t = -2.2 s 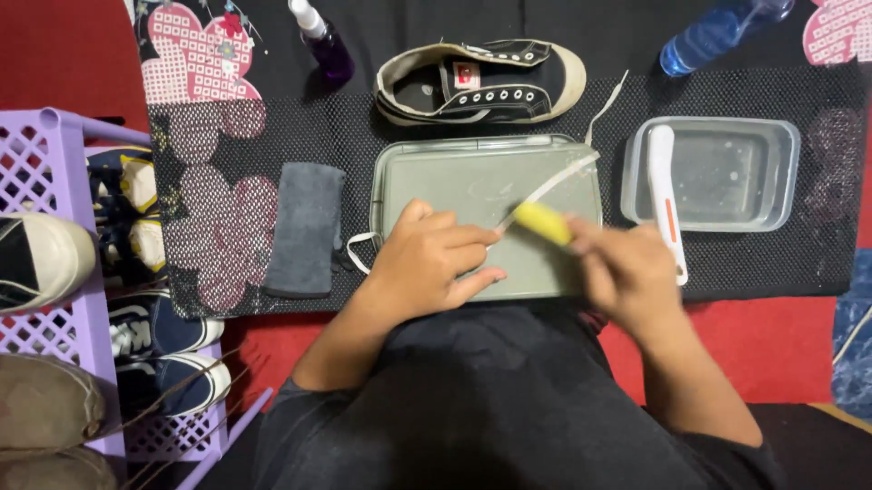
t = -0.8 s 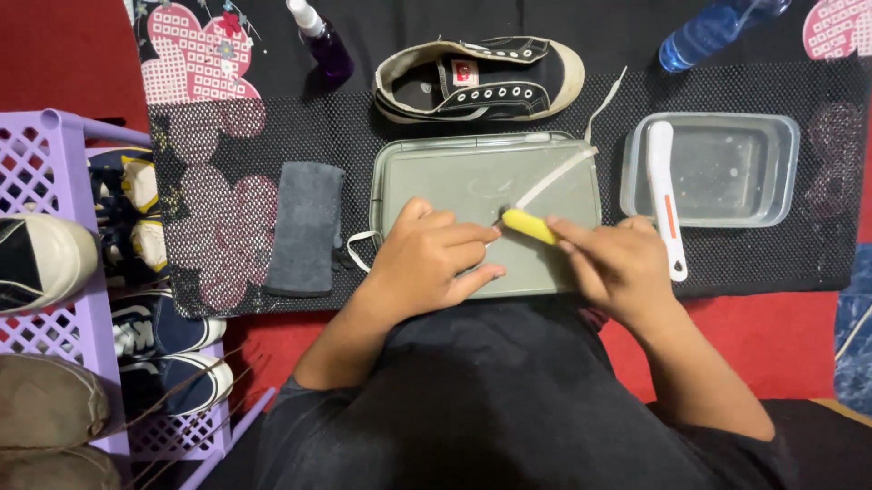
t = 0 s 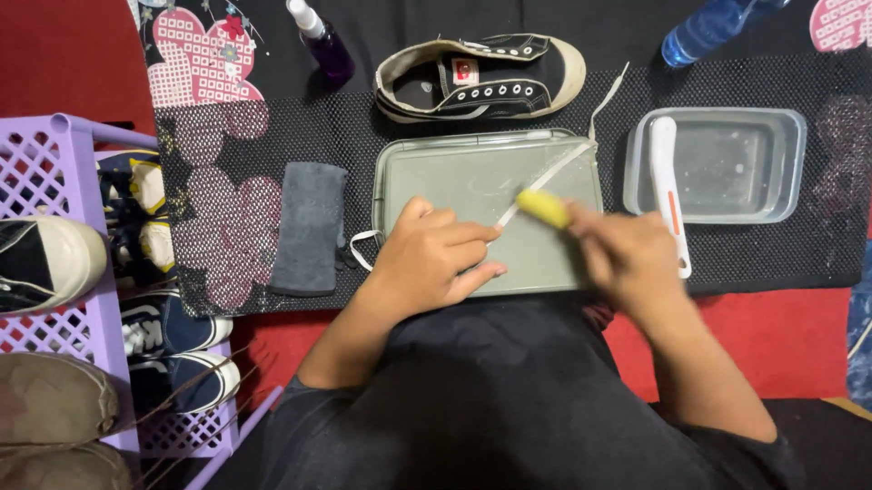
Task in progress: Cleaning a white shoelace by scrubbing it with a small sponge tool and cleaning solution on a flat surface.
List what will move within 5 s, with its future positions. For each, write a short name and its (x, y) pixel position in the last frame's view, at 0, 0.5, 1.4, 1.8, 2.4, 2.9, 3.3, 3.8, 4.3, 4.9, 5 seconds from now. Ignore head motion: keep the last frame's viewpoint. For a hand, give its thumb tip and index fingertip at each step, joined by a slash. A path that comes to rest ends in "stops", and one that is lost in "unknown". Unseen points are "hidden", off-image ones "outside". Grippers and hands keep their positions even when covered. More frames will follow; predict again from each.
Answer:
yellow scrub brush: (555, 212) (596, 182) (557, 211) (541, 222) (566, 203) (547, 217) (549, 226) (586, 181) (592, 175) (588, 181) (557, 215)
right hand: (583, 230)/(568, 222) (623, 200)/(614, 177) (585, 230)/(576, 225) (572, 234)/(560, 215) (593, 221)/(583, 203) (573, 231)/(562, 216) (572, 241)/(563, 221) (616, 201)/(606, 178) (620, 195)/(609, 172) (614, 201)/(605, 176) (580, 230)/(570, 209)

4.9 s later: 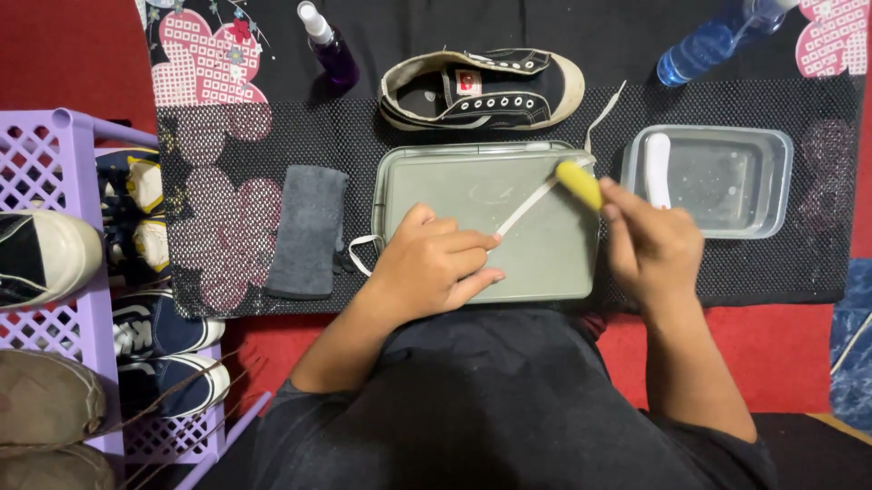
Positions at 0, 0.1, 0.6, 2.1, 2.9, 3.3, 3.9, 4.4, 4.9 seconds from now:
yellow scrub brush: (589, 192) (558, 225) (567, 216) (593, 185) (540, 231) (539, 236) (533, 233) (548, 224) (545, 228)
right hand: (613, 212)/(605, 188) (580, 240)/(571, 219) (590, 238)/(581, 216) (615, 203)/(608, 179) (562, 244)/(552, 228) (564, 246)/(548, 225) (563, 248)/(547, 230) (569, 237)/(559, 222) (565, 241)/(554, 225)

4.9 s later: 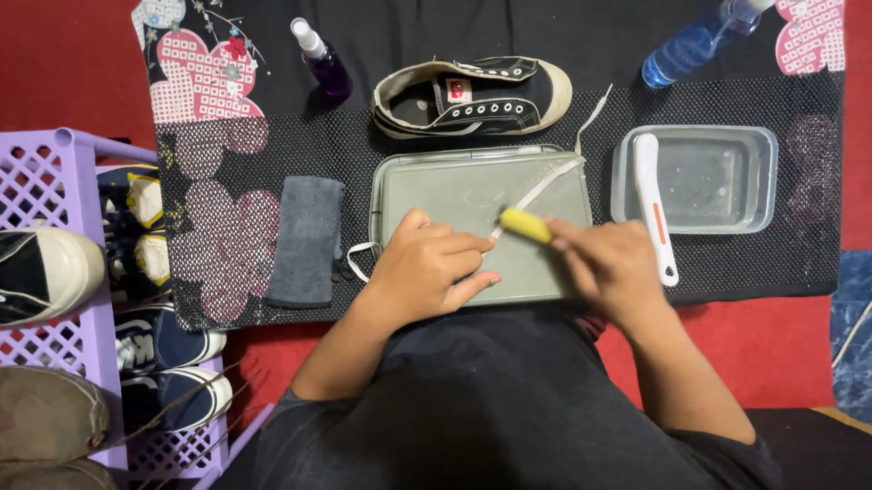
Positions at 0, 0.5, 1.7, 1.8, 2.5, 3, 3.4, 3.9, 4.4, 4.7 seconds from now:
yellow scrub brush: (538, 230) (540, 228) (527, 243) (535, 234) (578, 199) (557, 211) (526, 236) (554, 209) (578, 187) (561, 209)
right hand: (558, 242)/(547, 227) (562, 242)/(551, 227) (552, 260)/(539, 236) (558, 252)/(548, 233) (599, 213)/(590, 193) (593, 239)/(573, 220) (555, 251)/(539, 239) (578, 231)/(567, 214) (606, 211)/(593, 190) (585, 231)/(573, 214)

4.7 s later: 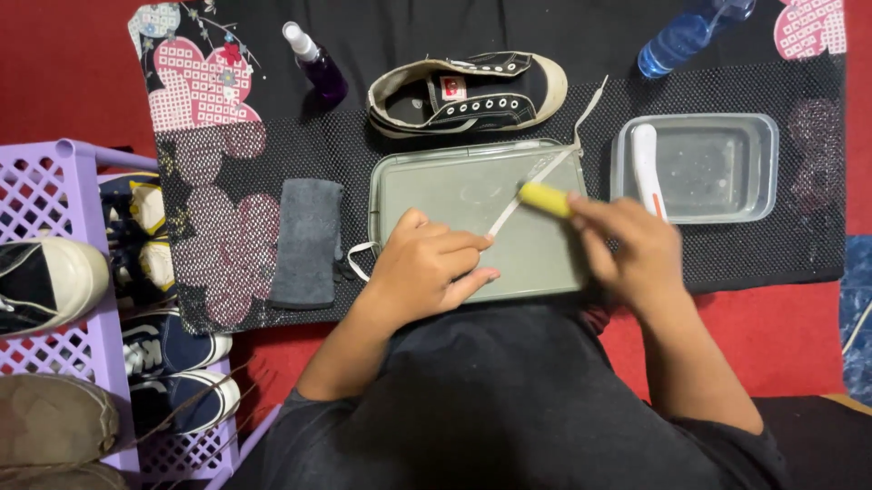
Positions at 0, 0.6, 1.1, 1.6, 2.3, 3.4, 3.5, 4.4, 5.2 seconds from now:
yellow scrub brush: (557, 204) (576, 190) (580, 187) (567, 192) (528, 230) (544, 226) (543, 226) (557, 218) (532, 230)
right hand: (582, 225)/(570, 208) (607, 212)/(591, 193) (610, 212)/(595, 190) (602, 216)/(582, 199) (558, 242)/(545, 230) (559, 241)/(557, 216) (559, 242)/(555, 217) (560, 233)/(562, 208) (561, 251)/(545, 235)

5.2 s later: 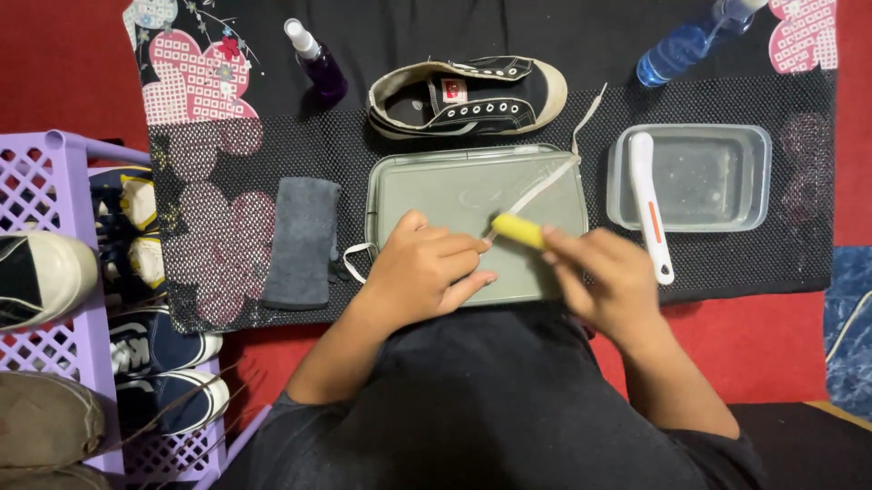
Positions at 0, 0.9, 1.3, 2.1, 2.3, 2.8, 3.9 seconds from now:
yellow scrub brush: (530, 235) (519, 249) (529, 238) (527, 233) (578, 190) (533, 232) (597, 178)
right hand: (558, 257)/(543, 240) (551, 265)/(539, 253) (562, 259)/(544, 242) (555, 252)/(540, 236) (600, 214)/(590, 191) (552, 249)/(542, 231) (616, 204)/(609, 183)

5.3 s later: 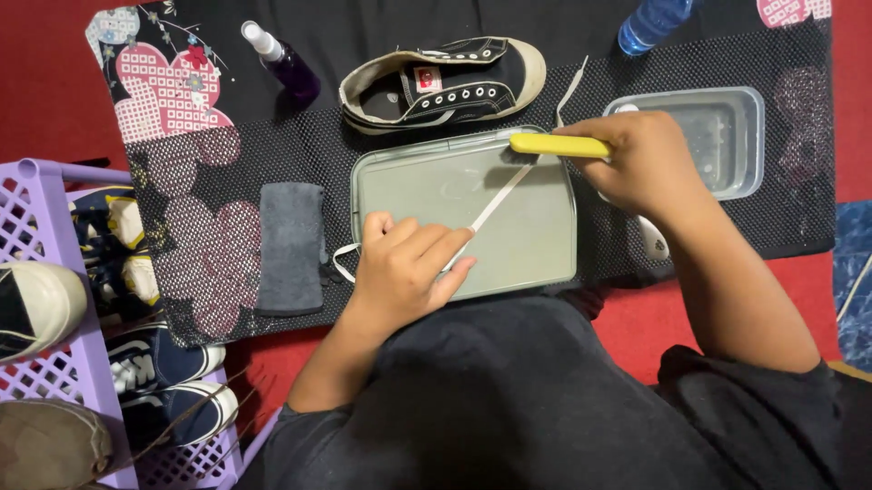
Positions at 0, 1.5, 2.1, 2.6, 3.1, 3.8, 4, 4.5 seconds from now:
yellow scrub brush: (561, 146) (564, 107) (561, 201) (555, 207) (514, 236) (537, 189) (512, 225) (492, 245)
left hand: (470, 253)/(472, 235) (434, 244)/(454, 240) (435, 239)/(446, 220) (438, 248)/(452, 231) (444, 243)/(456, 245) (439, 247)/(448, 253) (441, 249)/(447, 254) (442, 253)/(445, 261)
right hand: (580, 153)/(565, 138) (574, 127)/(579, 113) (574, 219)/(579, 198) (565, 223)/(568, 209) (536, 257)/(523, 227) (573, 221)/(552, 197) (548, 248)/(524, 233) (523, 258)/(506, 245)

